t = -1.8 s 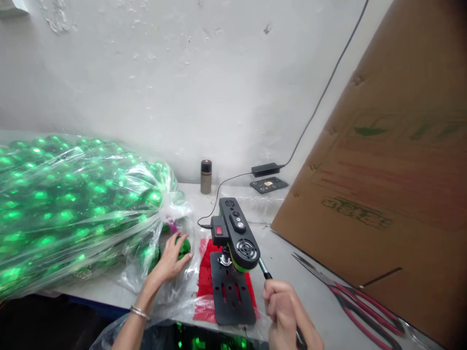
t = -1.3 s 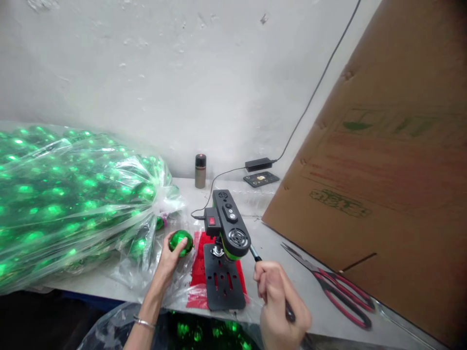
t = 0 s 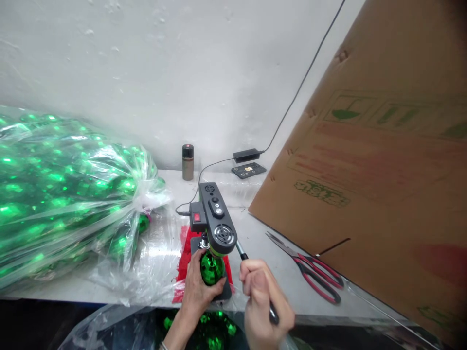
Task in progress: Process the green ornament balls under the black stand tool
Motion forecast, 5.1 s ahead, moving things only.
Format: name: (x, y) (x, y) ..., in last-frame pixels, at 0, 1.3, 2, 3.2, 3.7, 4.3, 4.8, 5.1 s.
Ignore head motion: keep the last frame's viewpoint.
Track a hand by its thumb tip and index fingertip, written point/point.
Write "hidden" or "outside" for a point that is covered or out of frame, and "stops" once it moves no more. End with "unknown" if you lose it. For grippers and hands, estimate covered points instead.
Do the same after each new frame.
green faceted ornament ball: (142, 223) (142, 223) (142, 223) (142, 223) (138, 220) (185, 253) (211, 267) (213, 267)
black-handled lever of the stand tool: (255, 280) (252, 280) (252, 281) (253, 274) (251, 275) (259, 271) stops
right hand: (253, 272)/(242, 298) (258, 278)/(240, 303) (261, 277)/(238, 300) (253, 269)/(244, 300) (252, 273)/(242, 301) (257, 254)/(244, 283) (255, 258)/(242, 285) (255, 261)/(243, 287)

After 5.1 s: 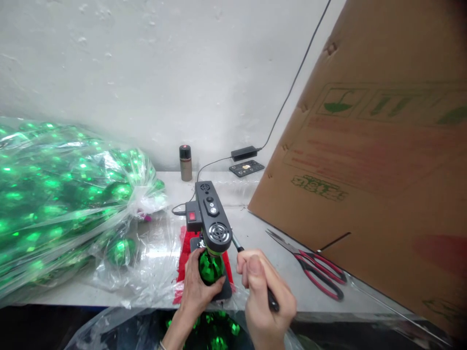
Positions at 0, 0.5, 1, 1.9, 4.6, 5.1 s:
black-handled lever of the stand tool: (255, 271) (251, 278) (252, 280) (250, 280) hidden (249, 276)
right hand: (250, 258)/(238, 285) (249, 276)/(239, 300) (249, 277)/(239, 300) (255, 277)/(240, 301) unknown

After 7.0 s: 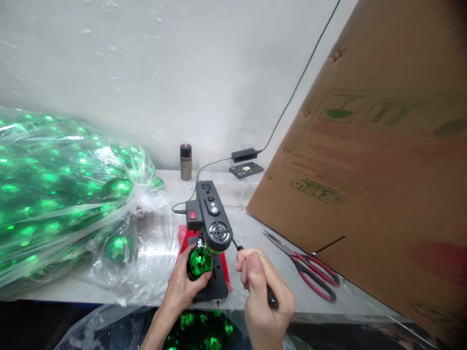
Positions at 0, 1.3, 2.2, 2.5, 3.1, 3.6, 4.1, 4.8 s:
green faceted ornament ball: (200, 262) (208, 267) stops
black-handled lever of the stand tool: (253, 270) (253, 272) (250, 278) (251, 280) (251, 281) (250, 281) (249, 281) (241, 285)
right hand: (251, 254)/(239, 284) (250, 260)/(237, 284) (249, 275)/(237, 298) (250, 279)/(236, 298) (250, 280)/(236, 301) (252, 281)/(237, 301) (255, 279)/(238, 302) (247, 287)/(230, 305)

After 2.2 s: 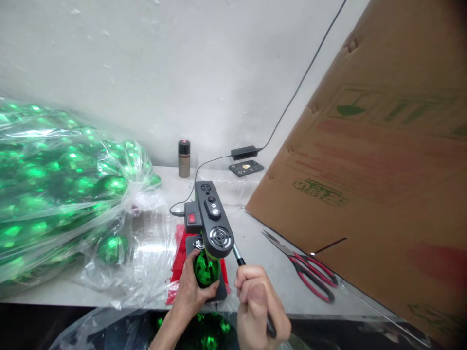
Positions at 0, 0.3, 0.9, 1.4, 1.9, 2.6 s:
black-handled lever of the stand tool: (252, 285) (252, 286) (252, 287) (251, 287) (250, 288) (241, 292)
right hand: (250, 282)/(238, 306) (251, 286)/(236, 306) (252, 287)/(236, 308) (254, 288)/(237, 309) (257, 287)/(238, 310) (248, 295)/(230, 312)

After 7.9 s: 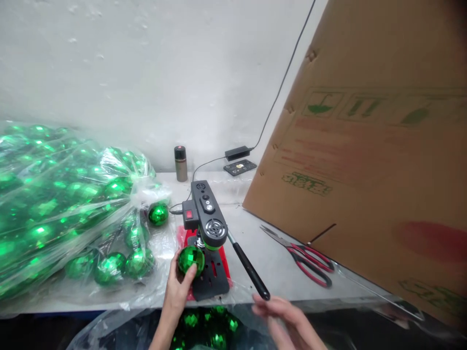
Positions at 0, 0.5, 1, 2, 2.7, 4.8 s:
green faceted ornament ball: (191, 262) (202, 267) (208, 265) (212, 267) (213, 266) hidden
left hand: (192, 261)/(184, 250) (206, 275)/(190, 251) (214, 273)/(200, 248) (217, 279)/(203, 251) (218, 278)/(204, 250) unknown

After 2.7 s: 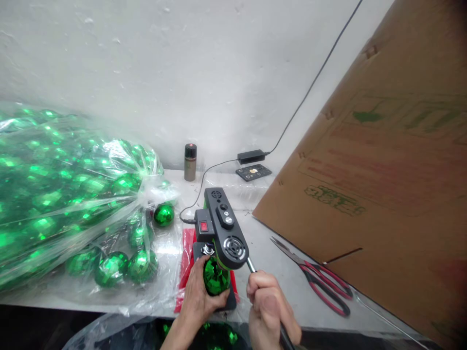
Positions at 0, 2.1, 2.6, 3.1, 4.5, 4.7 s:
green faceted ornament ball: (164, 215) (164, 215) (169, 214) hidden (215, 276) (216, 276)
black-handled lever of the stand tool: (266, 301) (269, 294) (268, 298) (274, 295) (267, 303) (269, 303)
right hand: (263, 292)/(249, 313) (264, 278)/(249, 294) (262, 279)/(247, 297) (270, 268)/(256, 300) (265, 288)/(250, 312) (264, 289)/(249, 313)

